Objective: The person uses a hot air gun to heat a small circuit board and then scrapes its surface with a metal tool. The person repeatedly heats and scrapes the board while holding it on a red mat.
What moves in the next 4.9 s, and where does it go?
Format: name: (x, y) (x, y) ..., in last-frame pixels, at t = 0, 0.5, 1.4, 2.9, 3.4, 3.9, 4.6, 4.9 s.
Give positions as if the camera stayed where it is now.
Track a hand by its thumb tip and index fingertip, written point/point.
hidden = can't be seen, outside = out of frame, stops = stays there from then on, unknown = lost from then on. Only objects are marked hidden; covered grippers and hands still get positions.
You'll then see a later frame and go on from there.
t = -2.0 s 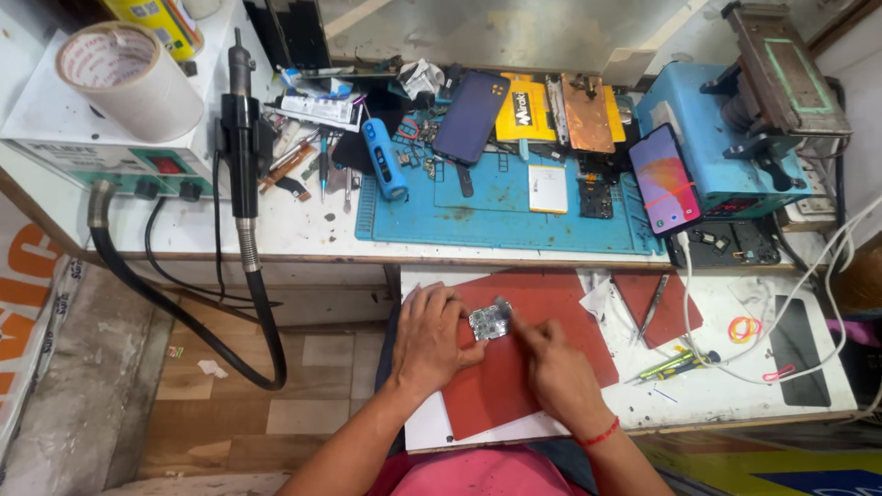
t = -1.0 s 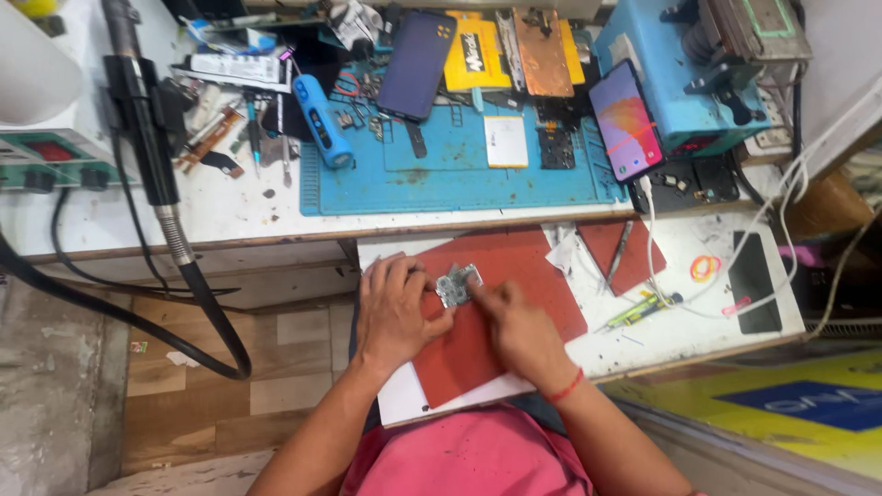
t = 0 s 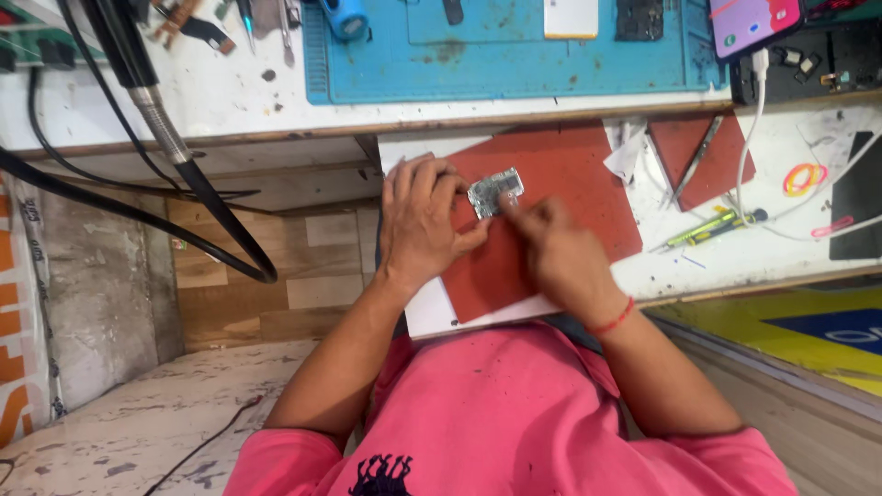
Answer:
purple and teal toothbrush: (500, 200) (492, 197) (505, 166) (505, 163) (580, 179) (594, 183) (606, 184) (606, 184)
black hot air gun with hose: (121, 34) (121, 34) (121, 34) (121, 34) (121, 34) (61, 54) (450, 271) (396, 253)
left hand: (483, 223)/(461, 188) (481, 220)/(458, 188) (478, 220)/(461, 183) (480, 216)/(463, 184) (280, 152)/(212, 130) (94, 42)/(73, 12) (481, 318)/(427, 248) (421, 235)/(422, 206)
right hand: (538, 232)/(508, 193) (535, 231)/(506, 192) (537, 219)/(508, 178) (540, 220)/(512, 176) (571, 205)/(576, 166) (562, 225)/(580, 186) (477, 259)/(475, 228) (511, 224)/(526, 188)

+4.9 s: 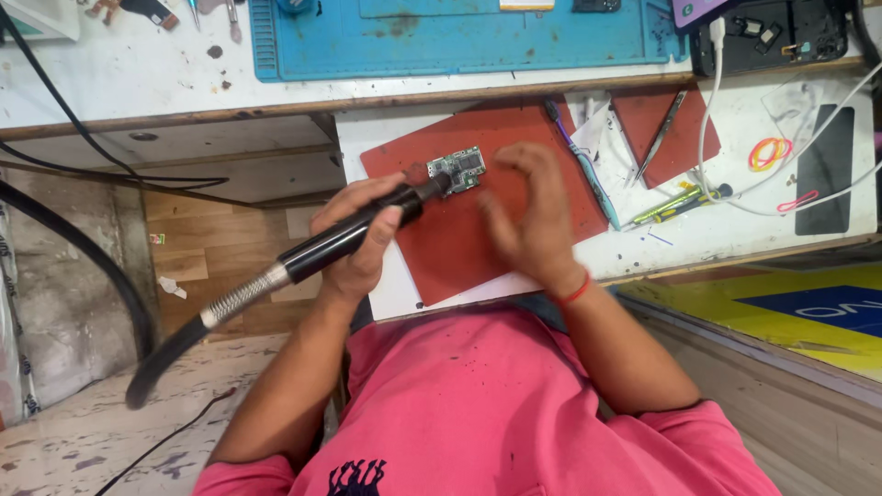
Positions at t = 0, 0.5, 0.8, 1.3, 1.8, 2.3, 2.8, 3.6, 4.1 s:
black hot air gun with hose: (361, 229) (371, 220) (365, 209) (383, 227) (377, 226) (365, 217) (351, 213) (364, 220) (361, 216)
left hand: (387, 209)/(388, 180) (410, 208)/(402, 179) (410, 201)/(398, 170) (424, 214)/(410, 180) (420, 208)/(408, 180) (410, 215)/(403, 184) (391, 202)/(389, 178) (407, 211)/(396, 183) (407, 214)/(398, 186)
right hand: (482, 197)/(496, 159) (505, 172)/(494, 138) (505, 170)/(494, 138) (504, 169)/(495, 138) (496, 172)/(487, 134) (479, 172)/(472, 139) (478, 174)/(468, 143) (482, 175)/(474, 142) (482, 172)/(474, 138)

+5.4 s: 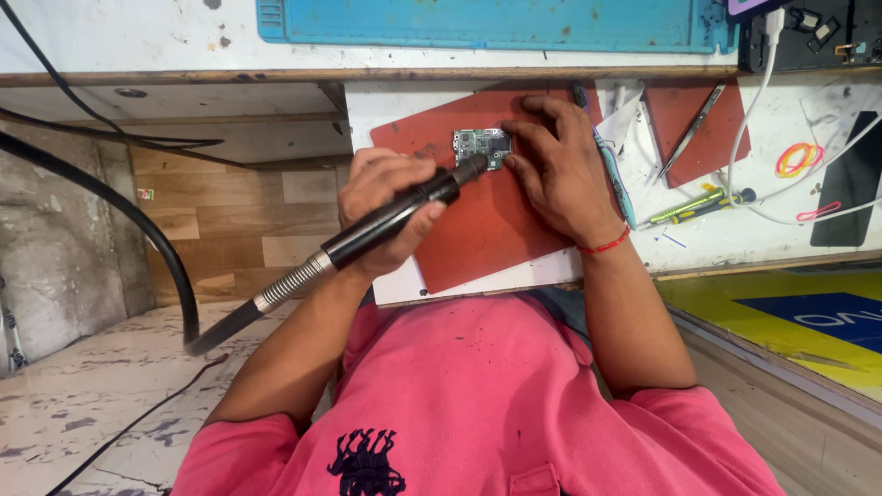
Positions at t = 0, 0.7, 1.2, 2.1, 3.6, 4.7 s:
small green circuit board: (481, 147) (481, 148) (487, 150) (486, 147) (479, 146) (484, 117)
black hot air gun with hose: (397, 216) (400, 208) (396, 198) (393, 196) (396, 212) (394, 178)
left hand: (441, 203)/(427, 171) (447, 205)/(433, 170) (446, 205)/(431, 164) (444, 202)/(431, 162) (440, 201)/(428, 168) (442, 183)/(425, 145)
right hand: (511, 162)/(509, 126) (514, 162)/(510, 126) (516, 157)/(510, 118) (514, 158)/(507, 120) (515, 153)/(508, 111) (516, 129)/(502, 87)

